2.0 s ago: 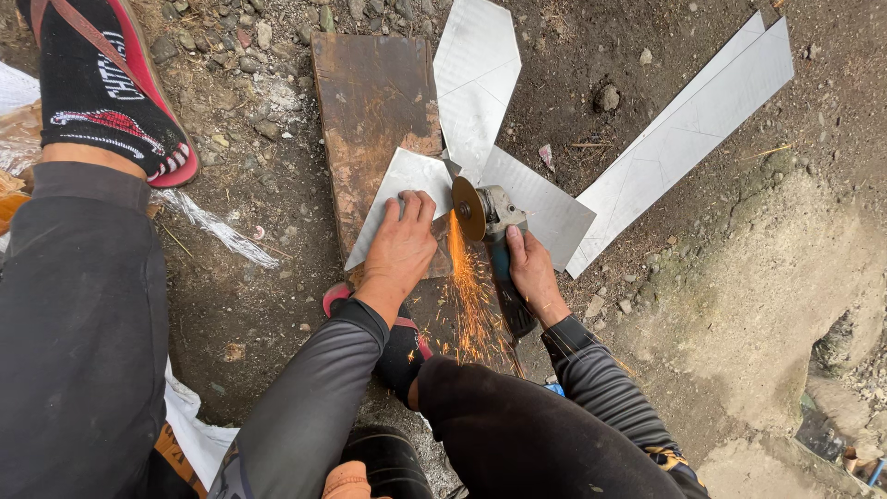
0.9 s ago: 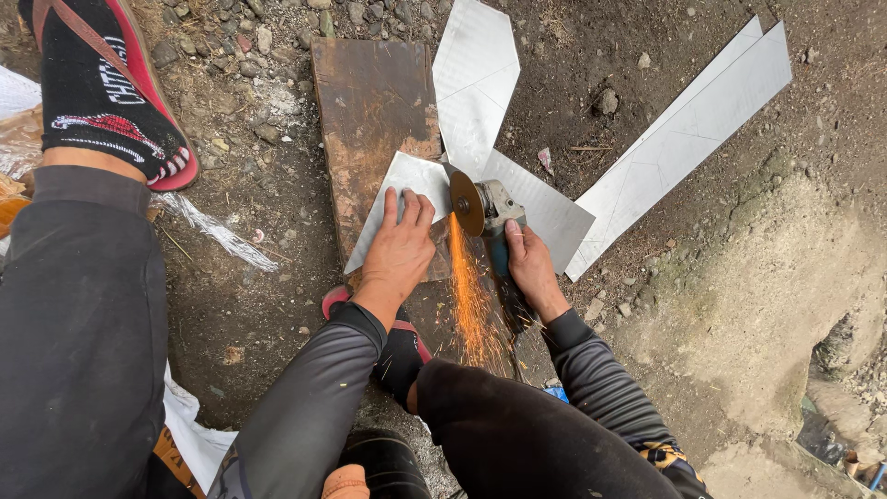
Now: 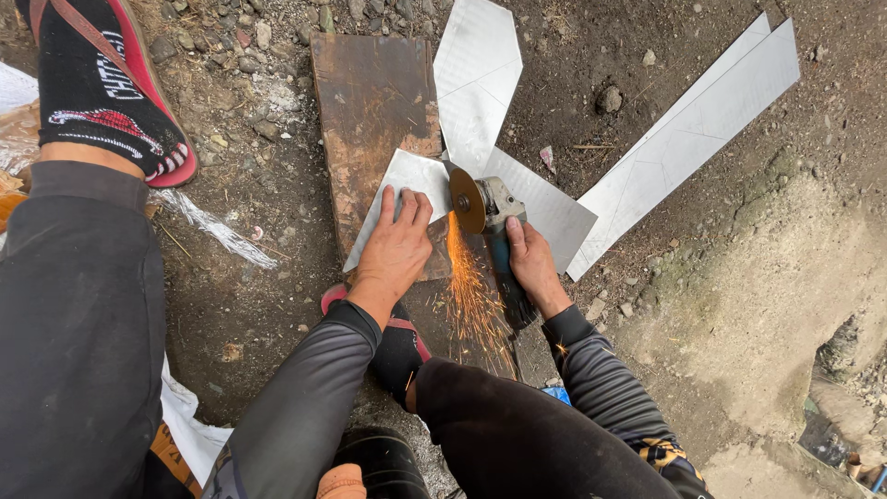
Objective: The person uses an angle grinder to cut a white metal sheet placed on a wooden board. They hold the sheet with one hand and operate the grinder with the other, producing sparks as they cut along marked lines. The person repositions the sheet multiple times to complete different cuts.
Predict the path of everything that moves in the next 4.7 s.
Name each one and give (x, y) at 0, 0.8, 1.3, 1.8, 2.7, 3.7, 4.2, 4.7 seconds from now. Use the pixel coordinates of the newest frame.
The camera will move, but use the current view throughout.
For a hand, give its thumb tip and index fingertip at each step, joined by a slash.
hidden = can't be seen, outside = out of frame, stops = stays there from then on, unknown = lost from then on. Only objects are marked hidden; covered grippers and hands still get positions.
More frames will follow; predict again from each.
right hand: (512, 220)/(513, 244) (512, 230)/(513, 250) (510, 224)/(513, 246) (511, 210)/(512, 233) (509, 206)/(506, 225) (504, 207)/(504, 228) (501, 205)/(506, 226) (501, 200)/(506, 220)

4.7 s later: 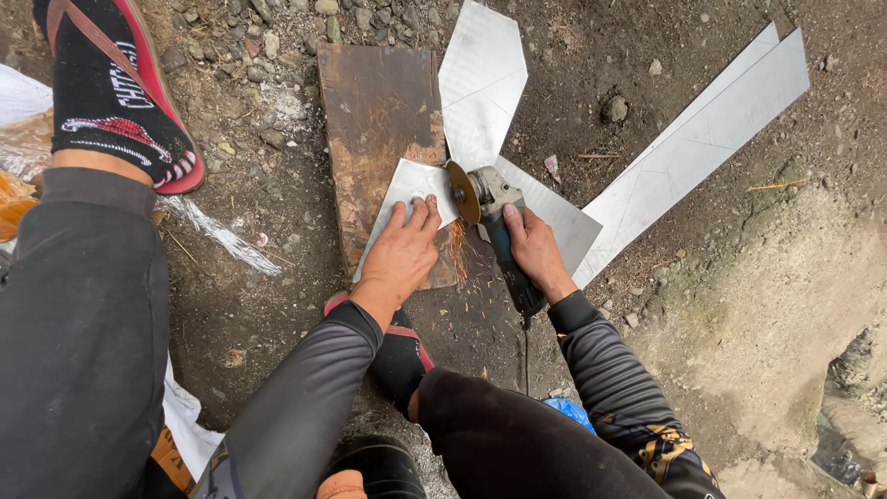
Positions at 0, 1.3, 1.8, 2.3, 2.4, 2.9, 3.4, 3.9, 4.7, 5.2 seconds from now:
angle grinder: (496, 226) (583, 332) (566, 346) (582, 351) (589, 350) (575, 353) (528, 278) (529, 262) (537, 271) (534, 261)
small kite-shaped metal sheet: (412, 202) (439, 233) (434, 231) (418, 272) (406, 258) (163, 244) (101, 265) (227, 273) outside (62, 349)
left hand: (421, 247)/(418, 221) (396, 295)/(349, 289) (339, 261)/(321, 263) (342, 192)/(335, 191) (300, 144)/(282, 138) outside outside (187, 238)/(186, 234) outside outside/(18, 340)
right hand: (509, 205)/(515, 225) (615, 342)/(568, 330) (594, 350)/(550, 347) (617, 356)/(563, 352) (626, 357)/(568, 348) (605, 332)/(553, 326) (573, 277)/(529, 287) (550, 253)/(510, 271) (571, 261)/(520, 275) (562, 254)/(514, 267)

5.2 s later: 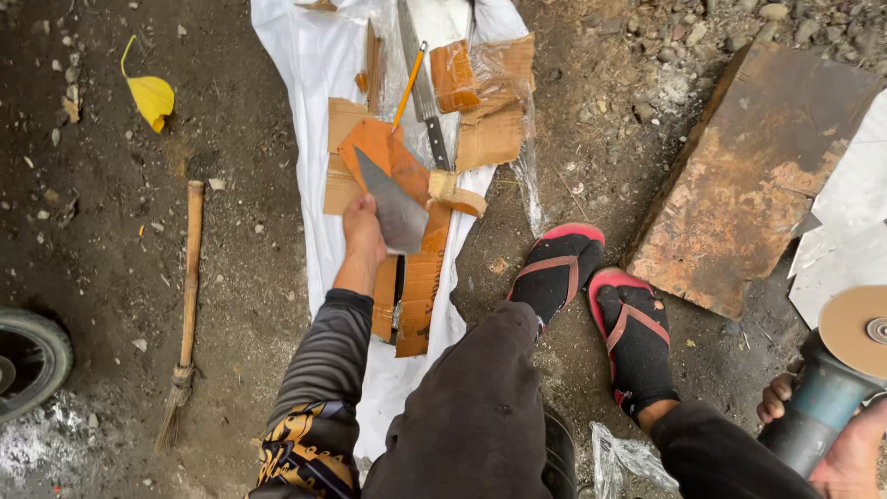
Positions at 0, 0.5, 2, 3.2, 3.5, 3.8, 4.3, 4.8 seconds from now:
angle grinder: (830, 391) (834, 394) outside outside outside (886, 464) outside outside
small kite-shaped metal sheet: (395, 208) (322, 106) hidden (465, 110) hidden hidden hidden hidden
large pointed polygonal metal sheet: (856, 187) (856, 187) outside (839, 192) (771, 247) (795, 263) (815, 251) (823, 268)
left hand: (371, 194)/(381, 193) (286, 81)/(291, 80) outside (700, 179)/(695, 183) (680, 241)/(676, 251) (698, 269)/(686, 277) (709, 258)/(737, 228) (736, 253)/(748, 240)
right hand: outside/(787, 382) outside/(796, 387) outside outside outside/(878, 451) outside/(860, 436) outside/(871, 430) outside/(869, 430)

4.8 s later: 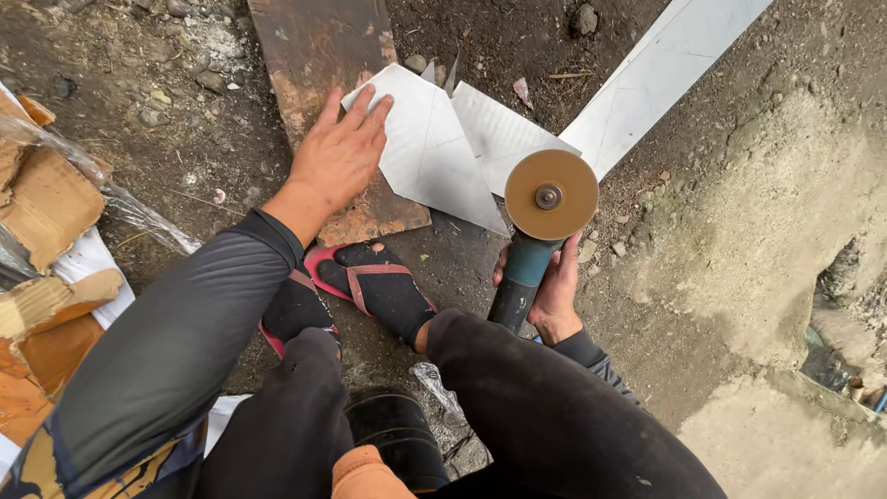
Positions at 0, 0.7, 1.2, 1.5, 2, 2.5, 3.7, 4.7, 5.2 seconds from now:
angle grinder: (534, 245) (514, 236) (516, 157) (511, 151) (514, 192) (496, 245) (497, 242) (495, 233) (497, 233)
left hand: (371, 150)/(372, 130) (382, 147)/(382, 126) (386, 155)/(386, 131) (388, 157)/(388, 131) (388, 165)/(383, 138) (390, 173)/(377, 156) (395, 177)/(383, 155) (397, 177)/(389, 160) (398, 179)/(390, 162)
right hand: (583, 233)/(516, 234) (557, 225)/(500, 217) (560, 138)/(502, 138) (554, 127)/(499, 130) (555, 175)/(510, 186) (517, 237)/(500, 244) (513, 231)/(511, 250) (511, 220)/(509, 236) (513, 219)/(510, 231)

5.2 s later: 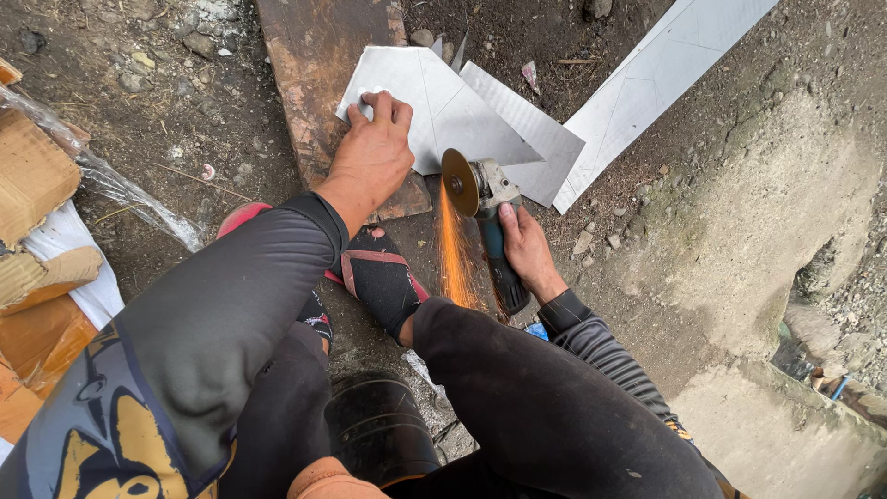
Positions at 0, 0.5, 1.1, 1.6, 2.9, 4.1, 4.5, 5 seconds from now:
angle grinder: (488, 220) (488, 220) (488, 220) (489, 217) (486, 201) (487, 223) (486, 219) (485, 211)
right hand: (506, 207)/(500, 219) (505, 203)/(505, 224) (506, 206)/(502, 220) (504, 204)/(502, 218) (503, 189)/(502, 208) (504, 209)/(501, 221) (502, 207)/(501, 223) (501, 198)/(499, 217)

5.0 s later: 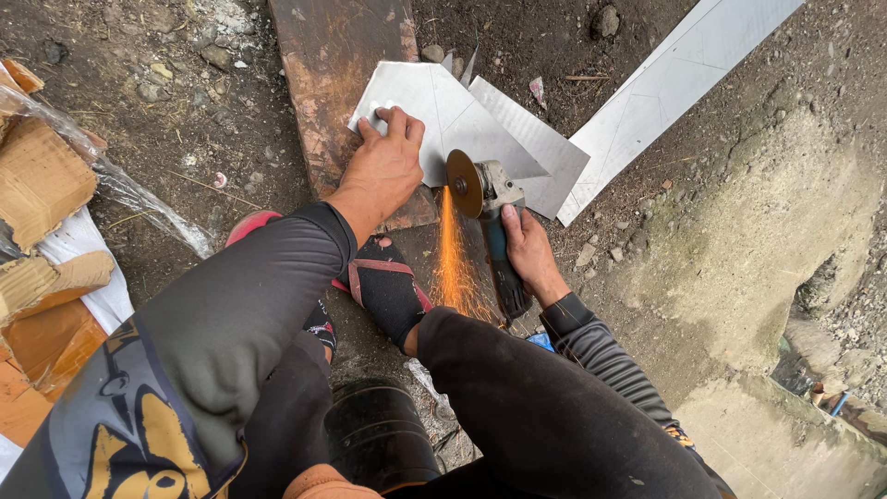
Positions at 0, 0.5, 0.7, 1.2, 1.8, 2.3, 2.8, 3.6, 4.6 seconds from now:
angle grinder: (491, 220) (490, 221) (490, 219) (489, 215) (488, 216) (487, 214) (487, 209) (487, 205) (488, 194)
right hand: (508, 208)/(504, 227) (506, 209)/(504, 225) (505, 205)/(503, 223) (505, 203)/(507, 222) (504, 203)/(504, 217) (503, 198)/(505, 221) (503, 196)/(506, 217) (503, 192)/(502, 206) (505, 181)/(504, 196)

